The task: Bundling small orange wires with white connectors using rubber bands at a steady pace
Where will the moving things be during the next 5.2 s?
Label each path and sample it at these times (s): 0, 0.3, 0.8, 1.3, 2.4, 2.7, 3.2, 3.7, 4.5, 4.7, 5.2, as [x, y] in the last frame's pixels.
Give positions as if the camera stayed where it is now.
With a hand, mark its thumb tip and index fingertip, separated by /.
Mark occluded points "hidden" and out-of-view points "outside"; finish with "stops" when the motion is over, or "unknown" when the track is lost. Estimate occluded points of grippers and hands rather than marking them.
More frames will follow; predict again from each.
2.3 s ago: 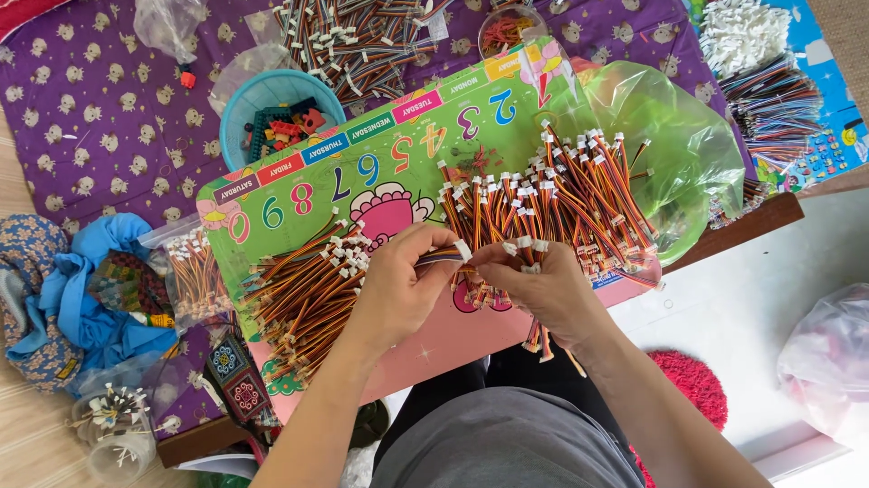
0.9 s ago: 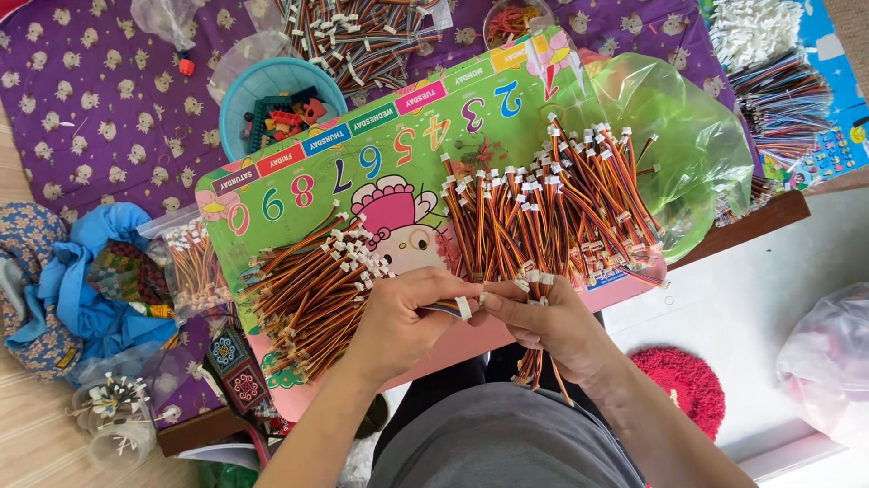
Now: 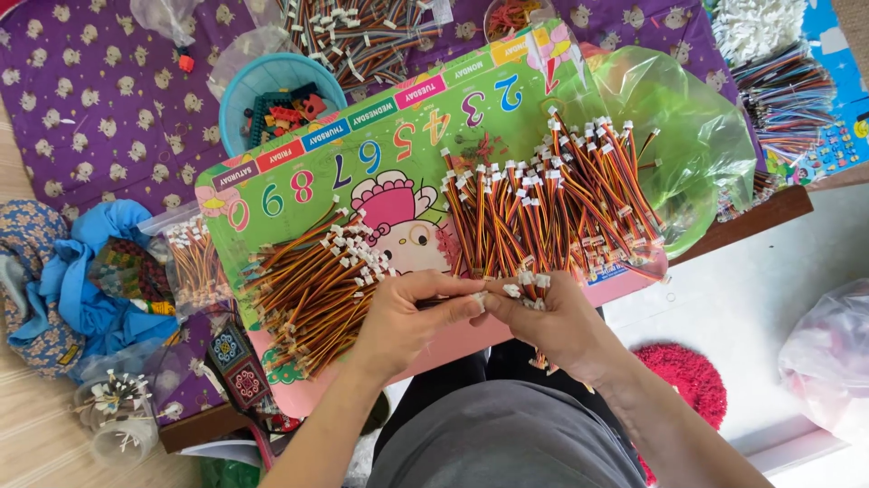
short multicolored ribbon cable with white connector: [462, 300] [435, 245] [441, 208] [429, 196] [483, 259] [489, 268] [487, 291] [481, 289] [422, 201] [402, 201] [402, 236]
bunch of orange wires with white connectors: [538, 314] [561, 295] [528, 178] [575, 167] [576, 286] [581, 299] [578, 286] [595, 285] [538, 224] [525, 214] [560, 214]
left hand: [484, 308]/[483, 285] [461, 263]/[450, 241] [451, 217]/[443, 209] [434, 210]/[426, 209] [497, 264]/[505, 253] [500, 269]/[513, 257] [498, 299]/[501, 272] [517, 298]/[499, 267] [443, 208]/[428, 208] [434, 208]/[421, 204] [424, 242]/[419, 234]
right hand: [485, 305]/[472, 312] [529, 250]/[525, 263] [482, 176]/[493, 174] [524, 162]/[525, 156] [519, 253]/[519, 230] [523, 265]/[514, 264] [509, 280]/[498, 273] [548, 258]/[528, 270] [494, 207]/[478, 209] [479, 182]/[471, 183] [520, 202]/[509, 201]

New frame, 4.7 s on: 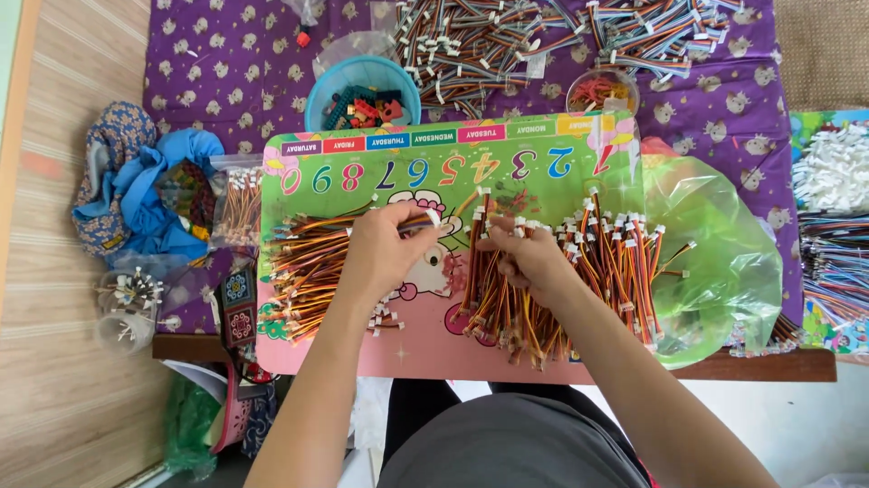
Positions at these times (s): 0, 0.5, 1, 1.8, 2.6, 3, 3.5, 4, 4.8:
short multicolored ribbon cable with white connector: [420, 221] [413, 250] [450, 241] [445, 230] [453, 297] [458, 307] [459, 302] [475, 287] [446, 286]
bunch of orange wires with white connectors: [527, 271] [554, 283] [561, 299] [554, 292] [532, 323] [536, 330] [544, 318] [535, 317] [562, 251]
left hand: [444, 236]/[436, 229] [429, 262]/[429, 254] [446, 255]/[445, 245] [454, 247]/[456, 244] [473, 302]/[481, 282] [467, 302]/[481, 291] [471, 311]/[483, 282] [484, 291]/[488, 272] [439, 292]/[438, 283]
right hand: [495, 229]/[490, 226] [522, 259]/[514, 254] [521, 283]/[511, 270] [507, 268]/[506, 263] [491, 299]/[488, 275] [492, 293]/[484, 296] [501, 292]/[493, 295] [500, 275]/[494, 284] [532, 241]/[531, 224]

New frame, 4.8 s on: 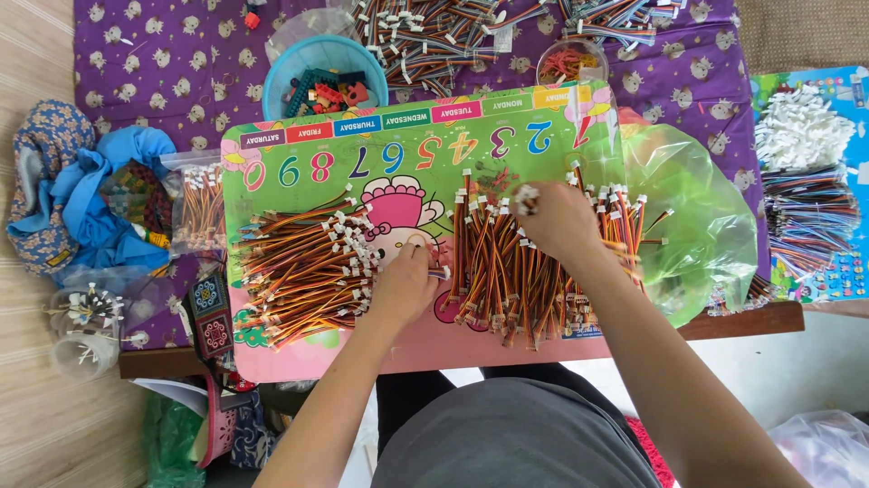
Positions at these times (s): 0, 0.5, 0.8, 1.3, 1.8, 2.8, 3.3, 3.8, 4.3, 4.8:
short multicolored ribbon cable with white connector: [437, 271] [421, 252] [415, 255] [422, 256] [413, 250] [446, 276] [450, 273] [455, 281] [422, 282] [427, 274]
bunch of orange wires with white connectors: [554, 224] [538, 233] [530, 225] [525, 225] [530, 227] [522, 285] [536, 283] [532, 282] [591, 247] [503, 219]
left hand: [431, 277]/[428, 268] [431, 264]/[433, 245] [430, 262]/[431, 248] [441, 262]/[440, 251] [437, 257]/[435, 244] [456, 274]/[470, 253] [474, 310]/[470, 246] [465, 285]/[466, 262] [416, 288]/[420, 280] [429, 280]/[425, 274]
right hand: [523, 216]/[520, 199] [497, 225]/[504, 206] [509, 228]/[492, 205] [507, 233]/[488, 212] [495, 230]/[483, 211] [473, 255]/[474, 268] [487, 252]/[487, 263] [476, 273]/[476, 277] [582, 183]/[585, 206] [477, 222]/[469, 198]

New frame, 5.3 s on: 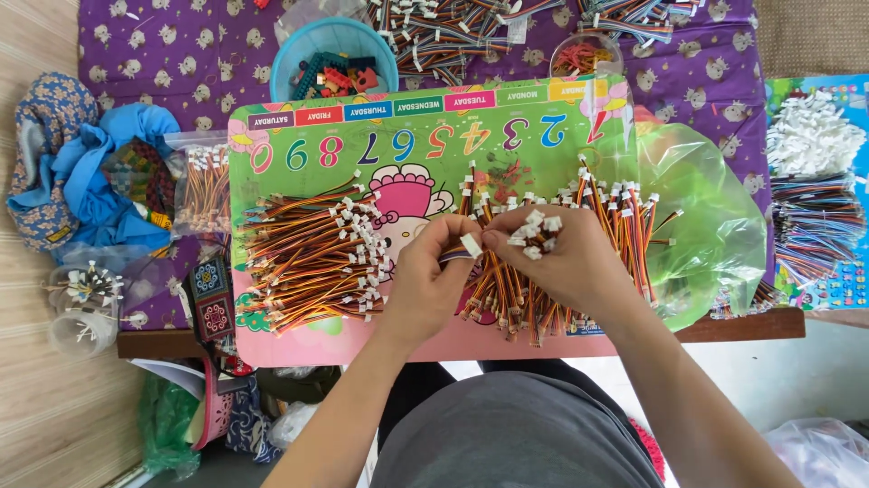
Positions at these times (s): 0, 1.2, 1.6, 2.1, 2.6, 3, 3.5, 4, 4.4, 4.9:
short multicolored ribbon cable with white connector: [459, 249] [469, 268] [476, 267] [431, 260] [434, 264] [439, 249] [471, 257] [462, 275] stops
bunch of orange wires with white connectors: [549, 252] [554, 267] [554, 270] [610, 241] [590, 245] [586, 244] [549, 262] [555, 279] stops
left hand: [472, 248]/[480, 241] [483, 255]/[498, 243] [488, 272]/[492, 249] [437, 276]/[440, 261] [441, 274]/[436, 263] [453, 259]/[453, 244] [479, 262]/[488, 235] [481, 271]/[488, 251] [483, 269]/[493, 258] [474, 287]/[487, 255]
right hand: [491, 241]/[485, 230] [495, 251]/[487, 249] [494, 259]/[484, 252] [593, 206]/[596, 222] [556, 245]/[554, 214] [561, 242]/[554, 216] [492, 252]/[494, 249] [502, 269]/[491, 254] [494, 262]/[491, 268] [502, 267]/[499, 273]

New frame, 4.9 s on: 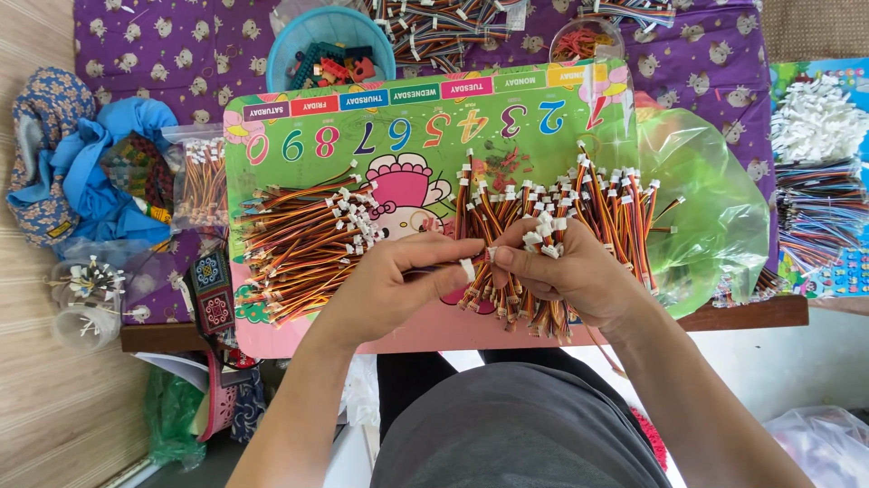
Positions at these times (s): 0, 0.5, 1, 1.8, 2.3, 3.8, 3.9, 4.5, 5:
short multicolored ribbon cable with white connector: [452, 270] [456, 258] [441, 266] [431, 237] [467, 246] [407, 205] [415, 220] [433, 215] [410, 202]
bunch of orange wires with white connectors: [549, 266] [531, 270] [590, 237] [571, 201] [564, 246] [572, 241] [580, 233] [500, 184] [522, 172]
left hand: [465, 275]/[479, 243] [468, 261]/[470, 238] [439, 271]/[440, 264] [461, 246]/[459, 223] [481, 245]/[495, 221] [430, 219]/[420, 199] [419, 224]/[419, 218] [429, 222]/[422, 217] [422, 213]/[423, 189]
right hand: [494, 255]/[491, 262] [477, 258]/[473, 262] [575, 181]/[586, 203] [517, 199]/[520, 183] [503, 237]/[503, 235] [536, 187]/[525, 203] [565, 172]/[566, 189] [475, 183]/[468, 165] [470, 178]/[469, 169]

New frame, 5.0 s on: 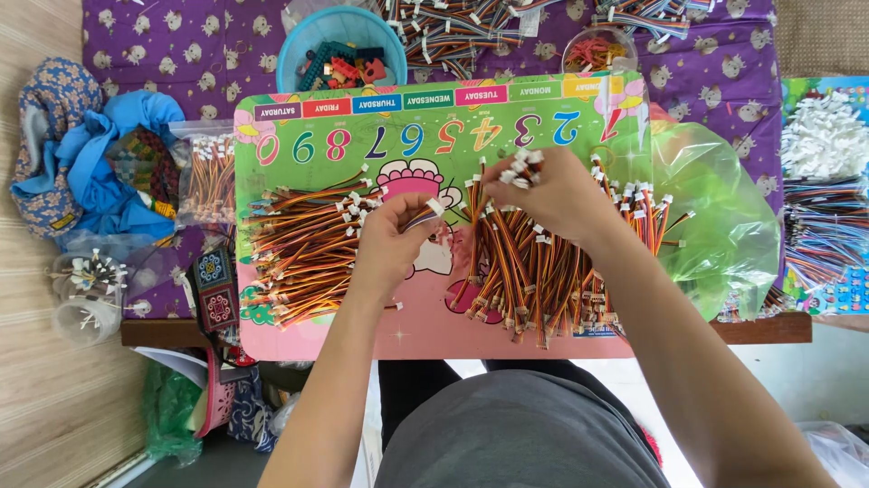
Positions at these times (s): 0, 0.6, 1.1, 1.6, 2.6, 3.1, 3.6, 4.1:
short multicolored ribbon cable with white connector: [424, 214] [466, 264] [468, 283] [480, 276] [455, 238] [427, 220] [467, 240] [472, 262]
bunch of orange wires with white connectors: [540, 190] [567, 269] [570, 279] [564, 288] [523, 152] [549, 156] [551, 259] [552, 274]
left hand: [435, 225]/[438, 201] [482, 263]/[495, 238] [497, 265]/[503, 256] [487, 282]/[495, 257] [453, 250]/[447, 242] [444, 234]/[448, 224] [477, 249]/[487, 224] [491, 271]/[500, 247]
right hand: [488, 194]/[487, 185] [498, 252]/[507, 228] [506, 261]/[497, 265] [501, 267]/[490, 268] [476, 153]/[512, 150] [502, 158]/[501, 156] [491, 246]/[494, 244] [506, 264]/[500, 233]

